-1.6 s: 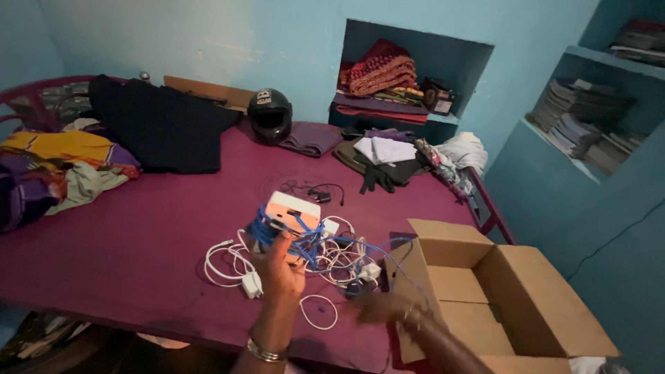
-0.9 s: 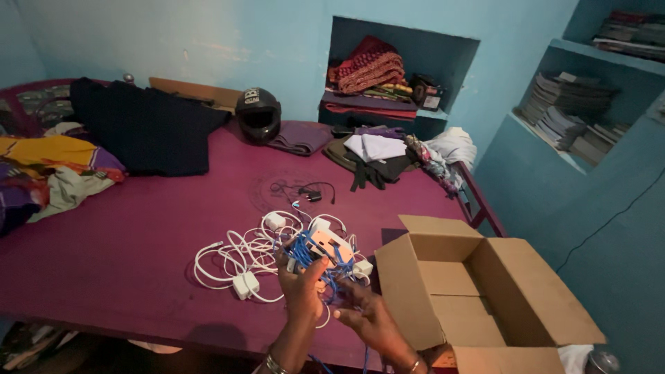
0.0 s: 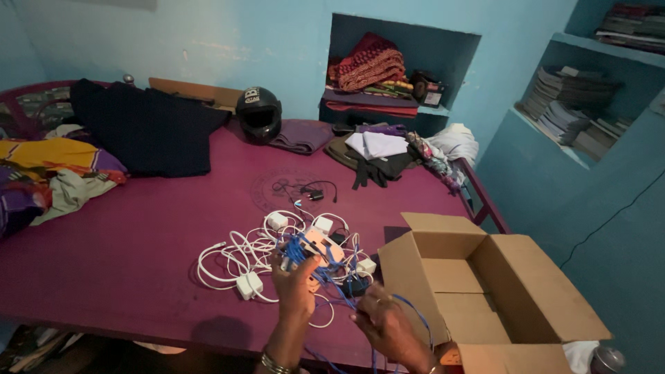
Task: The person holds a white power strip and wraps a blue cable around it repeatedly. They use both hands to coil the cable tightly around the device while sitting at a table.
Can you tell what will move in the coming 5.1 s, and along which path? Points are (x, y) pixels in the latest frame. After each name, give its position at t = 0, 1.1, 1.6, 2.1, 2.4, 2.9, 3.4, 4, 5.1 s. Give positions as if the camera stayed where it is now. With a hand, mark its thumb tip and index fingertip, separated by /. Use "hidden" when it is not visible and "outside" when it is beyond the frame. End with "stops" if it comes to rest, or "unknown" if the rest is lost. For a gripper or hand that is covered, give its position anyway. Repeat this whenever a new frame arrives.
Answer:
white power strip with blue cable: (315, 252) (337, 259) (367, 302) (348, 276) (339, 273) (321, 254) (330, 269) (334, 274) (344, 295)
left hand: (314, 257)/(290, 241) (323, 267)/(324, 246) (371, 321)/(366, 276) (343, 299)/(337, 251) (342, 292)/(326, 248) (329, 271)/(309, 237) (328, 274)/(318, 248) (321, 274)/(334, 265) (322, 297)/(357, 270)
right hand: (353, 315)/(363, 315) (387, 265)/(397, 278) (379, 239)/(394, 248) (372, 269)/(383, 278) (355, 297)/(360, 302) (353, 299)/(347, 291) (357, 292)/(354, 287) (350, 295)/(345, 282) (376, 292)/(377, 291)

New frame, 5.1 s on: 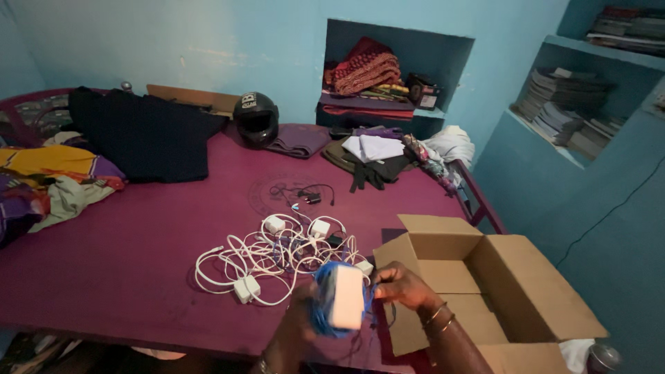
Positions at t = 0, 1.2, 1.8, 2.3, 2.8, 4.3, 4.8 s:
white power strip with blue cable: (341, 298) (354, 275) (359, 253) (356, 226) (333, 198) (350, 269) (337, 262)
left hand: (318, 300)/(353, 273) (343, 288)/(343, 246) (357, 282)/(336, 237) (370, 246)/(342, 214) (336, 205)/(340, 200) (353, 293)/(346, 262) (344, 278)/(331, 262)
right hand: (373, 294)/(374, 293) (338, 305)/(367, 272) (355, 281)/(387, 262) (365, 267)/(368, 255) (358, 275)/(356, 283) (371, 238)/(379, 251) (357, 277)/(351, 276)

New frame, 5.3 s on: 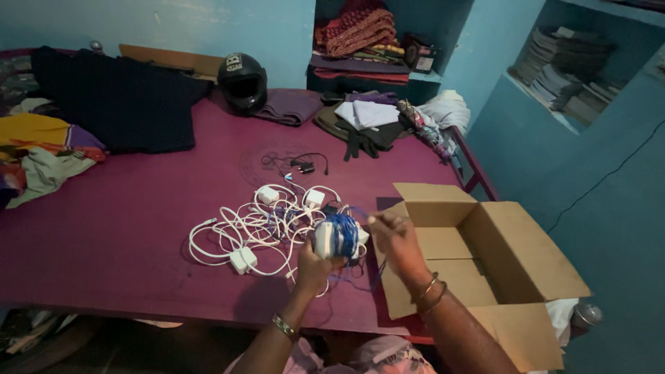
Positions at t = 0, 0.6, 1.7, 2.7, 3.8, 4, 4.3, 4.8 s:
white power strip with blue cable: (339, 238) (327, 231) (313, 191) (332, 203) (342, 232) (336, 229) (334, 229) (324, 233)
left hand: (346, 254)/(330, 236) (335, 246)/(325, 232) (312, 199)/(313, 198) (321, 217)/(327, 209) (349, 254)/(333, 225) (347, 249)/(330, 223) (341, 255)/(327, 222) (326, 241)/(313, 223)
right hand: (370, 222)/(366, 228) (350, 267)/(340, 252) (351, 254)/(342, 249) (375, 221)/(374, 224) (373, 202)/(374, 208) (358, 220)/(357, 225) (331, 251)/(351, 219) (337, 255)/(335, 223)

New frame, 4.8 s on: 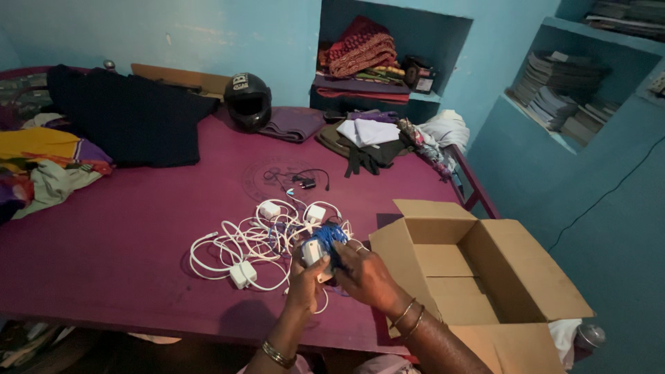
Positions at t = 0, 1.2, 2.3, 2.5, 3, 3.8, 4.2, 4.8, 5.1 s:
white power strip with blue cable: (324, 249) (316, 244) (316, 232) (316, 233) (334, 258) (345, 288) (336, 277) (323, 259) (321, 247)
left hand: (327, 257)/(314, 239) (317, 243)/(307, 236) (308, 231)/(317, 229) (306, 233)/(316, 232) (324, 259)/(335, 254) (339, 303)/(345, 274) (337, 297)/(335, 268) (330, 278)/(321, 257) (331, 265)/(318, 245)
right hand: (337, 272)/(336, 240) (331, 271)/(329, 257) (341, 284)/(336, 269) (345, 282)/(337, 276) (367, 267)/(366, 273) (368, 246)/(373, 249) (361, 249)/(365, 249) (357, 267)/(347, 261) (356, 266)/(344, 259)

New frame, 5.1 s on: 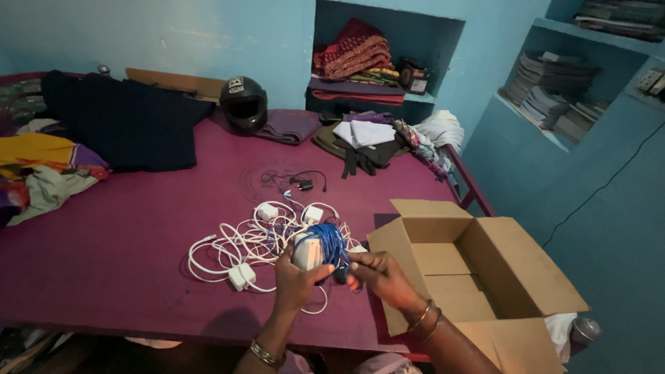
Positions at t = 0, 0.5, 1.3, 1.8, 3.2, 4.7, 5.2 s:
white power strip with blue cable: (318, 248) (304, 237) (313, 250) (316, 249) (280, 196) (292, 211) (292, 214)
white charger with cord: (357, 251) (357, 251) (357, 251) (357, 251) (364, 241) (345, 280) (335, 278)
black power adapter: hidden hidden hidden hidden (352, 280) (360, 269) (360, 269)
left hand: (328, 266)/(316, 247) (311, 246)/(298, 236) (300, 249)/(314, 245) (309, 252)/(302, 238) (270, 205)/(272, 190) (284, 218)/(277, 204) (287, 221)/(277, 206)
right hand: (353, 267)/(341, 260) (336, 279)/(326, 282) (331, 273)/(342, 248) (331, 273)/(339, 248) (374, 209)/(373, 211) (373, 224)/(371, 226) (385, 198)/(383, 204)

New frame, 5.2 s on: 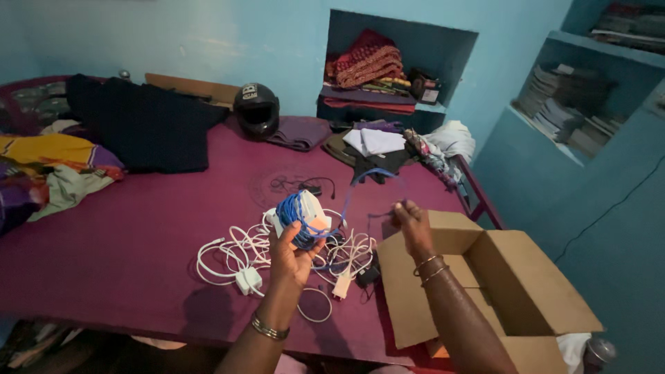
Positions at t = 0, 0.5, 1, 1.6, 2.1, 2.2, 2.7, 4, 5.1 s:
white power strip with blue cable: (301, 218) (309, 225) (324, 230) (328, 240) (351, 263) (353, 266) (360, 275) (333, 262) (327, 250)
left hand: (297, 225)/(287, 211) (306, 230)/(305, 217) (320, 237)/(316, 224) (324, 248)/(325, 238) (352, 280)/(336, 241) (354, 284)/(339, 243) (365, 303)/(346, 248) (346, 287)/(313, 239) (324, 249)/(318, 241)
right hand: (394, 206)/(392, 211) (375, 257)/(374, 262) (346, 283)/(342, 254) (357, 285)/(356, 288) (370, 254)/(368, 255) (372, 249)/(369, 250) (370, 243)/(371, 244) (360, 265)/(353, 262) (345, 285)/(338, 286)

